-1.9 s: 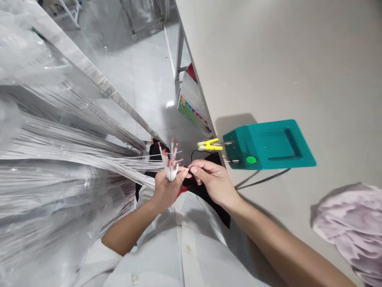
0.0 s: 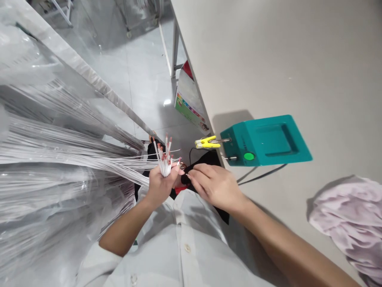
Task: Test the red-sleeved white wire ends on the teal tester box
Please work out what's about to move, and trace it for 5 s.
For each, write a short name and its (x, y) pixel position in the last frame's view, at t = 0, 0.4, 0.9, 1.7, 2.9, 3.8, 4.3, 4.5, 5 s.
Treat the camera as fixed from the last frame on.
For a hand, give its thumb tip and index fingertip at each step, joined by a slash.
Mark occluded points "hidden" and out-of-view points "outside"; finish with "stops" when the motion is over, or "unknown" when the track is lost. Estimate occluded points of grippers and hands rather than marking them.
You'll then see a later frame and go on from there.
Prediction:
bundle of white wires with red-sleeved ends: (166, 166) (170, 168) (171, 166) (176, 168) (174, 170) (179, 141) (184, 143) (182, 144) (172, 147)
left hand: (181, 166)/(181, 171) (182, 171)/(183, 171) (182, 169)/(184, 172) (184, 171)/(186, 177) (184, 175)/(183, 175) (199, 148)/(193, 138) (198, 150)/(194, 140) (196, 149)/(192, 140) (190, 152)/(185, 141)
right hand: (193, 176)/(190, 176) (231, 161)/(229, 155) (227, 165)/(228, 150) (189, 168)/(188, 171) (193, 171)/(187, 172) (215, 139)/(216, 142) (215, 143)/(212, 135) (212, 147)/(208, 129) (210, 149)/(205, 138)

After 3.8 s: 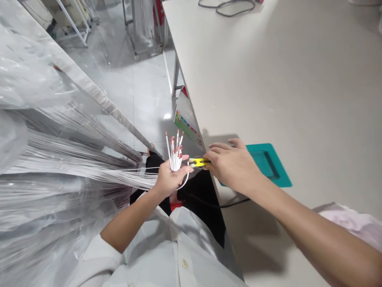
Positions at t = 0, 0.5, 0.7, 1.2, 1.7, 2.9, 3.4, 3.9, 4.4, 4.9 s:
bundle of white wires with red-sleeved ends: (175, 159) (180, 161) (178, 162) (168, 164) (168, 173) (180, 181) (174, 175) (175, 177) (170, 175) (165, 177)
left hand: (193, 167)/(188, 157) (192, 168)/(189, 158) (191, 167)/(187, 158) (184, 170)/(181, 159) (185, 182)/(184, 167) (192, 193)/(188, 191) (182, 177)/(183, 173) (184, 184)/(184, 187) (182, 188)/(178, 196) (177, 185)/(177, 190)
right hand: (208, 160)/(209, 162) (208, 163)/(205, 155) (205, 166)/(202, 149) (202, 170)/(198, 160) (186, 179)/(183, 178) (188, 178)/(187, 186) (188, 180)/(185, 186) (190, 181)/(187, 184) (187, 191)/(184, 189) (192, 179)/(187, 177)

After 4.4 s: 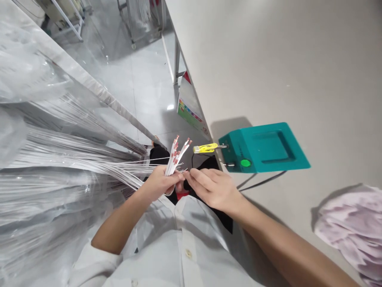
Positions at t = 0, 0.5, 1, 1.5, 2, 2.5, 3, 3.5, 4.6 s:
bundle of white wires with red-sleeved ends: (173, 163) (168, 166) (164, 168) (166, 170) (164, 169) (176, 172) (175, 158) (179, 151) (175, 154)
left hand: (186, 175)/(182, 184) (181, 173)/(181, 178) (182, 176)/(183, 181) (182, 173)/(186, 176) (177, 167)/(180, 175) (183, 178)/(185, 183) (186, 164)/(184, 150) (194, 156)/(190, 146) (186, 159)/(183, 149)
right hand: (191, 178)/(188, 176) (195, 166)/(190, 164) (183, 173)/(182, 175) (188, 172)/(182, 170) (194, 175)/(188, 174) (190, 174)/(185, 176) (215, 153)/(207, 146) (213, 144)/(218, 151) (202, 159)/(207, 139)

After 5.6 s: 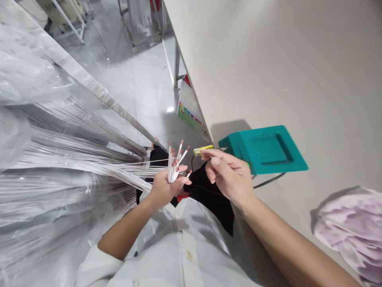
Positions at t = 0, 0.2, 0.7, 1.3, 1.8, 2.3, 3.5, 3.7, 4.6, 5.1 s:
bundle of white wires with red-sleeved ends: (173, 171) (171, 167) (179, 170) (157, 162) (174, 169) (181, 171) (173, 172) (171, 173) (170, 173) (167, 172)
left hand: (187, 176)/(186, 167) (186, 173)/(186, 166) (192, 177)/(190, 184) (172, 162)/(175, 162) (185, 172)/(186, 171) (187, 188)/(184, 193) (184, 180)/(185, 183) (187, 182)/(183, 191) (185, 175)/(185, 182) (182, 172)/(183, 179)
right hand: (211, 159)/(202, 152) (197, 165)/(192, 160) (191, 169)/(190, 175) (186, 176)/(184, 182) (191, 171)/(188, 171) (193, 185)/(191, 187) (190, 178)/(185, 180) (189, 180)/(187, 185) (191, 175)/(186, 172) (199, 175)/(191, 171)

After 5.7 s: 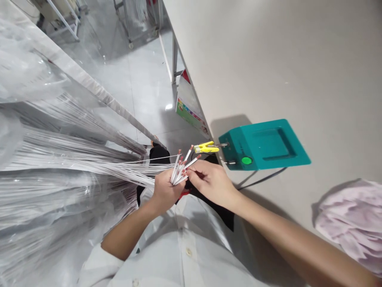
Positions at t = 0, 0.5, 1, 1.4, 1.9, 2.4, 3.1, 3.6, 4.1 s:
bundle of white wires with red-sleeved ends: (178, 174) (172, 157) (179, 149) (185, 149) (176, 154) (169, 164) (169, 163) (181, 165) (170, 162)
left hand: (184, 177)/(185, 181) (183, 161)/(182, 150) (194, 154)/(190, 142) (196, 156)/(194, 145) (187, 157)/(186, 147) (186, 167)/(186, 152) (184, 167)/(183, 159) (194, 176)/(190, 177) (184, 163)/(185, 158)
right hand: (189, 171)/(189, 179) (212, 150)/(205, 143) (215, 144)/(217, 150) (212, 148)/(214, 148) (205, 154)/(207, 137) (192, 170)/(187, 166) (204, 157)/(195, 154) (191, 166)/(190, 171) (190, 168)/(188, 172)

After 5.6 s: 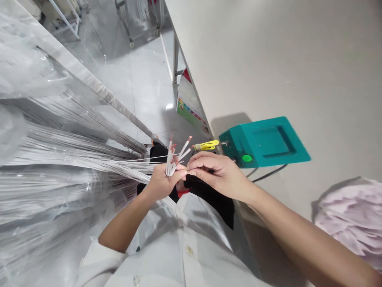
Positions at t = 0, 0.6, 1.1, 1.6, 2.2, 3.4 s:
right hand: (191, 170)/(188, 173) (188, 165)/(184, 167) (190, 170)/(186, 168) (187, 163)/(187, 167) (190, 160)/(187, 159) (188, 166)/(186, 169)

